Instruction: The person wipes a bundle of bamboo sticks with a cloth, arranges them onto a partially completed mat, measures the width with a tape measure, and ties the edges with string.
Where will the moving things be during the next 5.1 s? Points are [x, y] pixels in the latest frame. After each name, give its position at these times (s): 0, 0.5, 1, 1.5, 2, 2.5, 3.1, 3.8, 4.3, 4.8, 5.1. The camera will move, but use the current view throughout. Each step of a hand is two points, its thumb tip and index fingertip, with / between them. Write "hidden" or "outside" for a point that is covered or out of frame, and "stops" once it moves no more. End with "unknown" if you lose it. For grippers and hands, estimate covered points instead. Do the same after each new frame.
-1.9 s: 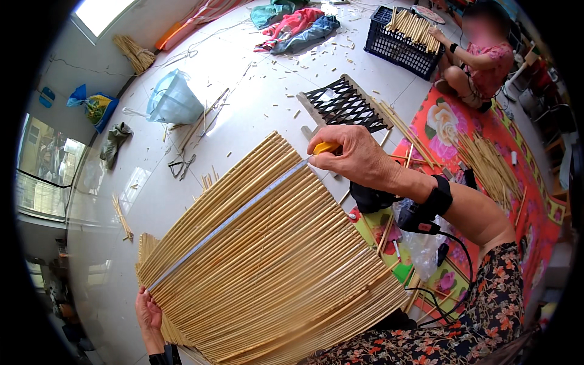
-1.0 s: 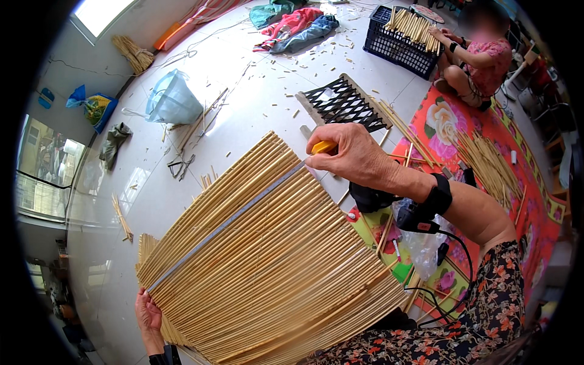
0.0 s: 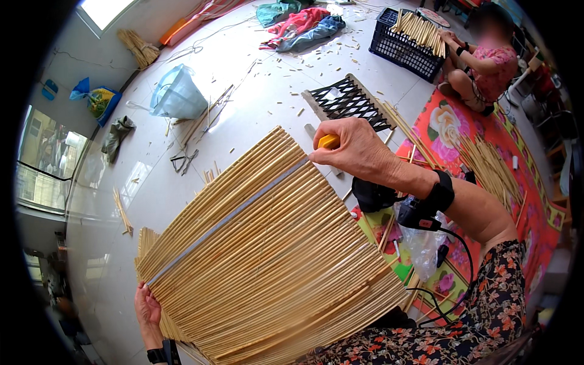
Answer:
yellow tape measure: [328, 141] [328, 141] [329, 142] [361, 169] [329, 225] [346, 271] [370, 288] [401, 280] [413, 243] [400, 244] [397, 244]
left hand: [143, 285]/[143, 280] [143, 287]/[142, 283] [144, 287]/[143, 286] [148, 286]/[146, 283] [151, 293]/[149, 290] [182, 344]/[180, 341] [205, 357]/[207, 355] [223, 357]/[222, 355] [218, 360]/[214, 360] [210, 361]/[207, 360] [211, 362]/[207, 359]
right hand: [314, 153]/[324, 149] [311, 153]/[321, 150] [312, 153]/[322, 150] [336, 180]/[342, 181] [314, 232]/[320, 232] [361, 234]/[364, 232] [394, 226]/[398, 226] [411, 241]/[416, 240] [399, 263]/[403, 261] [393, 270]/[397, 265] [395, 270]/[398, 263]

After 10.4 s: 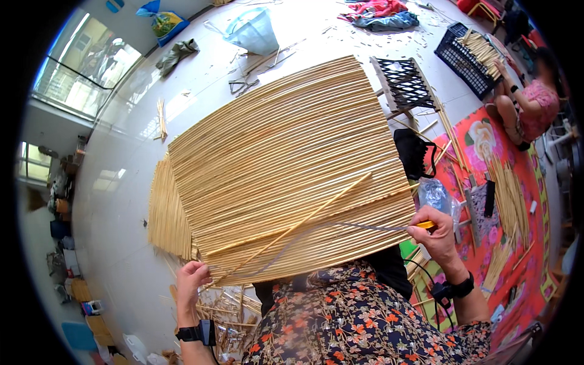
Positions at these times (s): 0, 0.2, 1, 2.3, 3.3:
yellow tape measure: [425, 225] [425, 223] [427, 239] [442, 234] [439, 238]
large bamboo stick mat: [292, 173] [292, 173] [292, 173] [280, 179] [271, 185]
left hand: [205, 266]/[206, 267] [204, 266]/[204, 268] [183, 109]/[186, 109] [250, 69]/[250, 72] [243, 66]/[247, 66]
right hand: [410, 230]/[414, 229] [410, 226]/[414, 227] [415, 237]/[416, 238] [433, 234]/[434, 234] [428, 235]/[426, 233]

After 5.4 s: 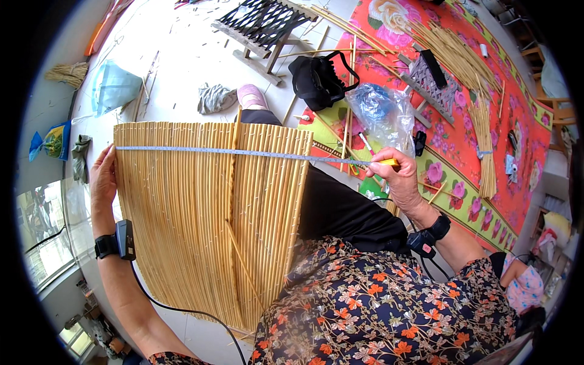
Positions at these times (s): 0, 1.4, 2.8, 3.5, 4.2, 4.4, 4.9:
yellow tape measure: [389, 162] [388, 163] [387, 163] [390, 161] [352, 227] [343, 242] [315, 180]
large bamboo stick mat: [208, 214] [209, 214] [209, 213] [211, 212] [212, 221] [212, 221] [216, 224]
left hand: [111, 149]/[116, 143] [112, 149]/[114, 144] [113, 149]/[115, 145] [112, 149]/[116, 146] [95, 221]/[98, 213] [125, 262]/[126, 256] [141, 260]/[143, 258]
right hand: [374, 164]/[372, 162] [374, 164]/[371, 163] [375, 164]/[371, 162] [376, 162]/[373, 160] [365, 199]/[365, 198] [344, 232]/[344, 229] [316, 172]/[315, 169]

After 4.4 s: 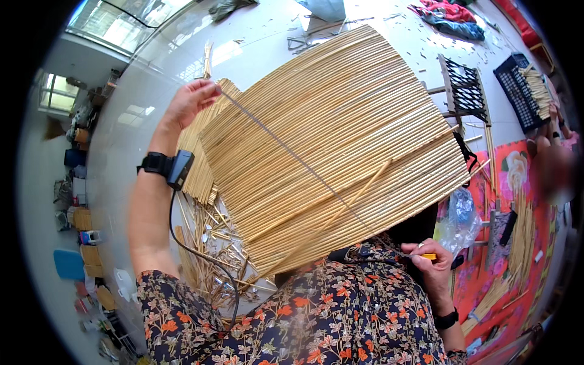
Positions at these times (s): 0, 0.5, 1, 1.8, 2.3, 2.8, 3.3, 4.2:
yellow tape measure: [429, 257] [448, 205] [478, 163] [436, 268] [432, 274] [429, 283] stops
large bamboo stick mat: [333, 151] [333, 156] [357, 136] [352, 138] [350, 151] stops
left hand: [212, 86]/[217, 85] [220, 104]/[222, 105] [243, 98]/[247, 98] [241, 114]/[241, 114] [229, 115]/[232, 114] [224, 115]/[227, 111] stops
right hand: [415, 257]/[416, 254] [439, 203]/[439, 202] [469, 160]/[469, 160] [428, 263]/[430, 261] [420, 271]/[422, 267] [417, 278]/[419, 274] stops

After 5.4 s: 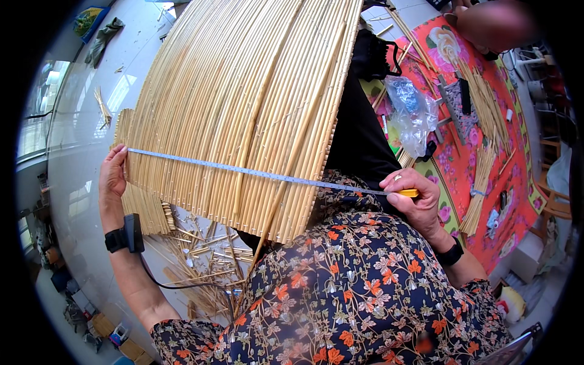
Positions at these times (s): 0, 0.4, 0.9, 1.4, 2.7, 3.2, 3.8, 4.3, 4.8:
yellow tape measure: [408, 193] [408, 192] [408, 192] [408, 191] [415, 163] [406, 156] [314, 137] [434, 94] [368, 112]
large bamboo stick mat: [245, 103] [244, 103] [245, 103] [245, 104] [250, 94] [249, 94] [244, 88] [236, 88] [223, 102]
left hand: [123, 149]/[124, 144] [124, 148]/[124, 144] [124, 148]/[125, 145] [124, 149]/[125, 145] [131, 146]/[130, 144] [128, 147]/[128, 143] [121, 147]/[123, 142] [118, 156]/[119, 151] [110, 174]/[113, 169]
right hand: [391, 197]/[391, 192] [390, 196]/[390, 191] [391, 196]/[390, 190] [390, 196]/[389, 190] [398, 165]/[398, 160] [389, 161]/[390, 155] [297, 147]/[304, 139] [422, 88]/[417, 87] [360, 114]/[360, 115]

